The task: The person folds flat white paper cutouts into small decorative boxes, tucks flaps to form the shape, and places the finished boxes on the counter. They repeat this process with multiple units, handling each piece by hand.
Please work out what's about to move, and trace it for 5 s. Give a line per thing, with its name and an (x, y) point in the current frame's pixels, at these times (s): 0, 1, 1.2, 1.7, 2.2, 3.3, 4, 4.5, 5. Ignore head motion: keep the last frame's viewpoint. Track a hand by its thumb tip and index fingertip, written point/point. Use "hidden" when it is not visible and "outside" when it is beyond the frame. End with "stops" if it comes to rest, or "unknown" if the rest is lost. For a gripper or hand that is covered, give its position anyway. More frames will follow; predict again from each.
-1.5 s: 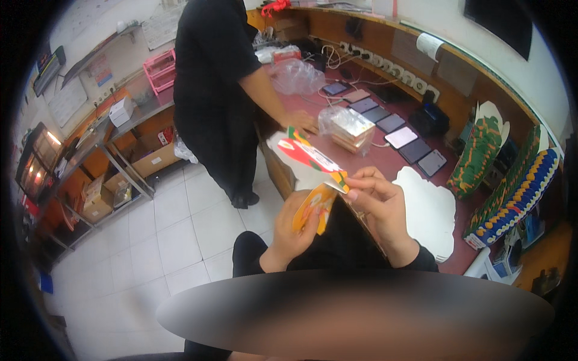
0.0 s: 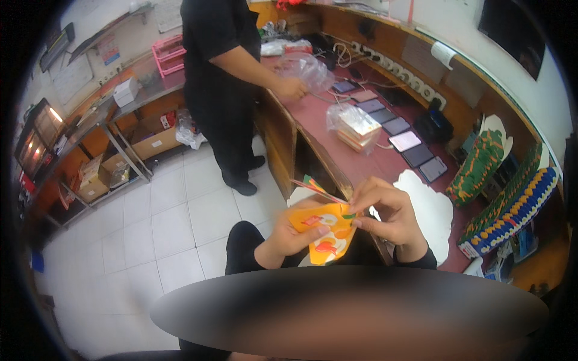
colorful printed paper box: (322, 221) (330, 171) (334, 165) (310, 176) (331, 172) (338, 185) (338, 189) (342, 190) (348, 183)
left hand: (324, 229)/(328, 207) (313, 231)/(318, 187) (296, 215)/(299, 195) (300, 209)/(306, 210) (312, 191)/(298, 190) (323, 197)/(320, 186) (319, 200)/(315, 193) (323, 202)/(328, 186) (330, 201)/(335, 181)
right hand: (356, 225)/(352, 212) (361, 198)/(366, 195) (368, 177)/(380, 173) (332, 193)/(320, 144) (340, 171)/(351, 147) (338, 195)/(336, 143) (337, 199)/(337, 145) (340, 202)/(337, 150) (345, 199)/(345, 143)

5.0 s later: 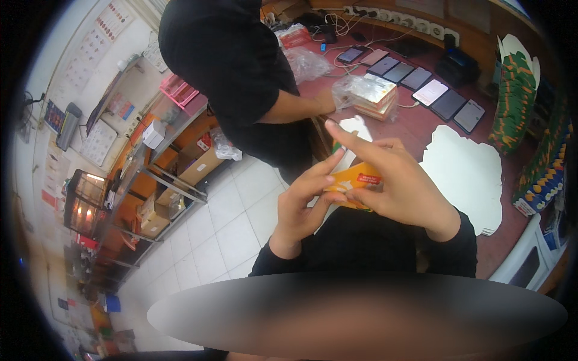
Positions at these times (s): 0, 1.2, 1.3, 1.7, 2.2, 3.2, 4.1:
colorful printed paper box: (352, 171) (333, 156) (331, 151) (313, 133) (317, 153) (311, 151) (333, 171)
left hand: (342, 194)/(334, 175) (328, 171)/(322, 171) (328, 170)/(321, 167) (310, 159)/(309, 151) (290, 166)/(314, 142) (321, 181)/(311, 151) (341, 191)/(339, 172)
right hand: (357, 189)/(331, 131) (394, 153)/(368, 146) (391, 147)/(370, 138) (365, 147)/(353, 149) (352, 183)/(350, 190) (354, 177)/(372, 180) (361, 172)/(350, 151)

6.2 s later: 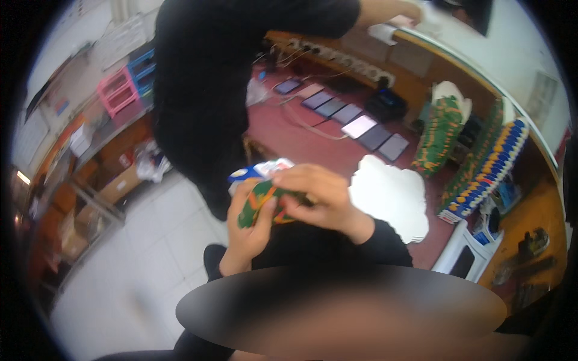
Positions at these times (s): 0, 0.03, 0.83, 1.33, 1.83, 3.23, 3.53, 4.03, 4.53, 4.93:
colorful printed paper box: (264, 194) (263, 196) (275, 192) (273, 189) (271, 193) (277, 193) (280, 193) (260, 191) (257, 186) (263, 175)
left hand: (272, 201)/(267, 187) (273, 201)/(267, 186) (285, 205)/(283, 191) (281, 200)/(273, 191) (268, 205)/(257, 200) (276, 206)/(265, 201) (279, 211)/(271, 203) (273, 211)/(265, 208) (272, 210)/(266, 205) (250, 219)/(211, 216)
right hand: (292, 194)/(282, 181) (292, 194)/(282, 181) (306, 190)/(302, 179) (307, 193)/(300, 175) (456, 285)/(482, 219) (451, 274)/(470, 182) (305, 216)/(300, 180) (288, 206)/(285, 196) (295, 199)/(290, 197) (300, 184)/(300, 181)

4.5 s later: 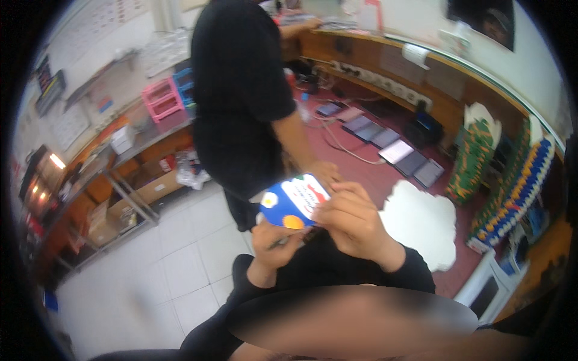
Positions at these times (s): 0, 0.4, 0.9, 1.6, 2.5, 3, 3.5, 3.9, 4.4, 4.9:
colorful printed paper box: (291, 206) (298, 196) (284, 214) (288, 208) (295, 204) (341, 230) (337, 231) (311, 195) (337, 180) (489, 118)
left hand: (303, 230)/(298, 224) (281, 236)/(245, 228) (286, 267)/(255, 199) (290, 257)/(284, 210) (298, 246)/(263, 194) (326, 254)/(320, 229) (323, 259)/(308, 210) (312, 225)/(275, 183) (315, 237)/(270, 180) (308, 222)/(280, 183)
right hand: (325, 221)/(320, 219) (331, 207)/(331, 205) (321, 239)/(318, 196) (328, 245)/(317, 172) (338, 238)/(330, 158) (347, 209)/(337, 193) (343, 205)/(338, 197) (352, 211)/(344, 185) (376, 196)/(365, 187) (498, 137)/(494, 130)

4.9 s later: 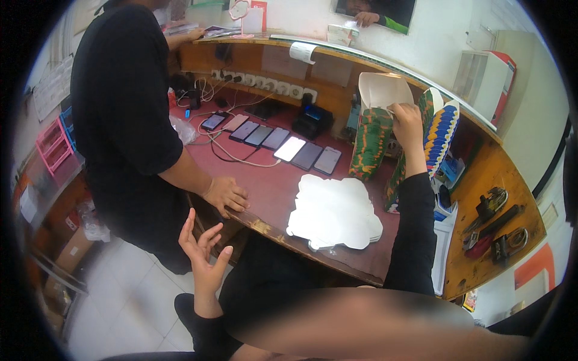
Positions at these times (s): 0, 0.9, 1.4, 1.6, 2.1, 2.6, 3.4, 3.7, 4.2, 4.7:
colorful printed paper box: (385, 97) (380, 94) (381, 90) (384, 87) (376, 92) (375, 94) (375, 94) (371, 96) stops
shorter stack of green patterned boxes: (370, 140) (371, 130) (372, 127) (373, 125) (368, 127) (369, 127) (368, 128) stops
left hand: (230, 247)/(187, 217) (228, 254)/(193, 224) (231, 254)/(197, 224) (232, 254)/(198, 223) stops
right hand: (396, 113)/(392, 107) (390, 100)/(388, 88) (391, 96)/(391, 85) (394, 93)/(397, 82) (387, 94)/(388, 86) (391, 86)/(392, 80) (369, 102)/(379, 89) (367, 109)/(375, 97) (366, 99)/(377, 95) (369, 102)/(371, 103)

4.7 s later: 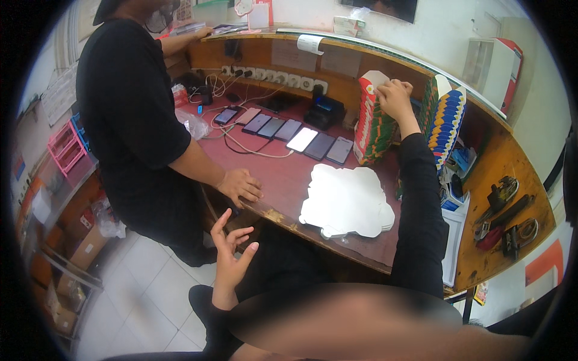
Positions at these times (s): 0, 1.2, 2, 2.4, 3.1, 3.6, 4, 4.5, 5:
flat white paper cutout: (346, 200) (343, 197) (297, 214) (286, 214) (310, 203) (293, 237) (295, 250) (275, 253) (286, 238)
left hand: (256, 245)/(225, 213) (261, 251)/(234, 219) (231, 229)/(202, 211) (227, 234)/(198, 221) (255, 255)/(208, 245) (259, 251)/(254, 243) (247, 253)/(239, 251) (247, 247)/(242, 239) (252, 255)/(251, 245)
right hand: (377, 91)/(379, 92) (347, 176)/(348, 160) (356, 189)/(332, 180) (335, 191)/(319, 186) (314, 158)/(312, 151) (289, 190)/(284, 188) (282, 204)/(282, 206) (276, 212)/(273, 208) (283, 194)/(280, 189)

